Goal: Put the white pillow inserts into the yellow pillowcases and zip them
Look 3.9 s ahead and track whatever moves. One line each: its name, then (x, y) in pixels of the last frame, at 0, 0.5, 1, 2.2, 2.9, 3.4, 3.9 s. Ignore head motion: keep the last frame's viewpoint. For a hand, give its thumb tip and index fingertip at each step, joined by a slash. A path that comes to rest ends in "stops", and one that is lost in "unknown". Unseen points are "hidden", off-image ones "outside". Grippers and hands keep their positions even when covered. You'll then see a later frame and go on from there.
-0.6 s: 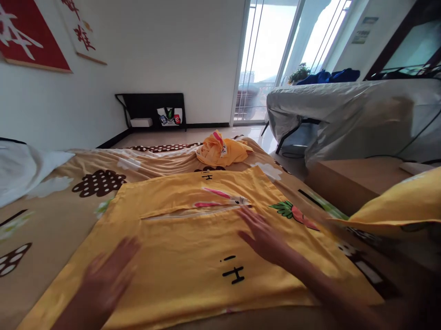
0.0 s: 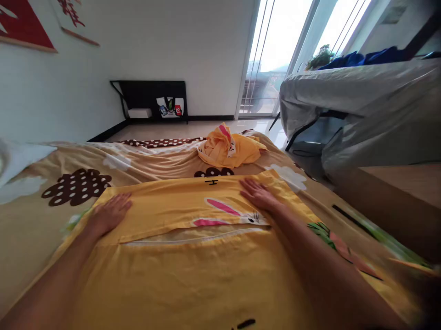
yellow rabbit-print pillowcase: (196, 252) (196, 252) (196, 252) (196, 252) (196, 252) (199, 242) (196, 238)
left hand: (129, 204)/(132, 197) (191, 198)/(192, 187) (133, 199)/(127, 192) unknown
right hand: (241, 192)/(241, 181) (204, 195)/(197, 187) (243, 186)/(246, 176) (267, 205)/(265, 192) (221, 268)/(211, 264) (203, 262)/(196, 262) (198, 270)/(197, 271)

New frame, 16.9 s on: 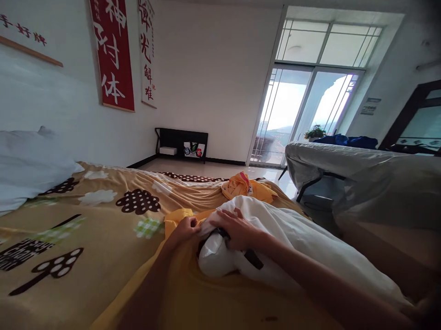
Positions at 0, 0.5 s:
right hand: (230, 245)/(211, 222) (219, 251)/(205, 244)

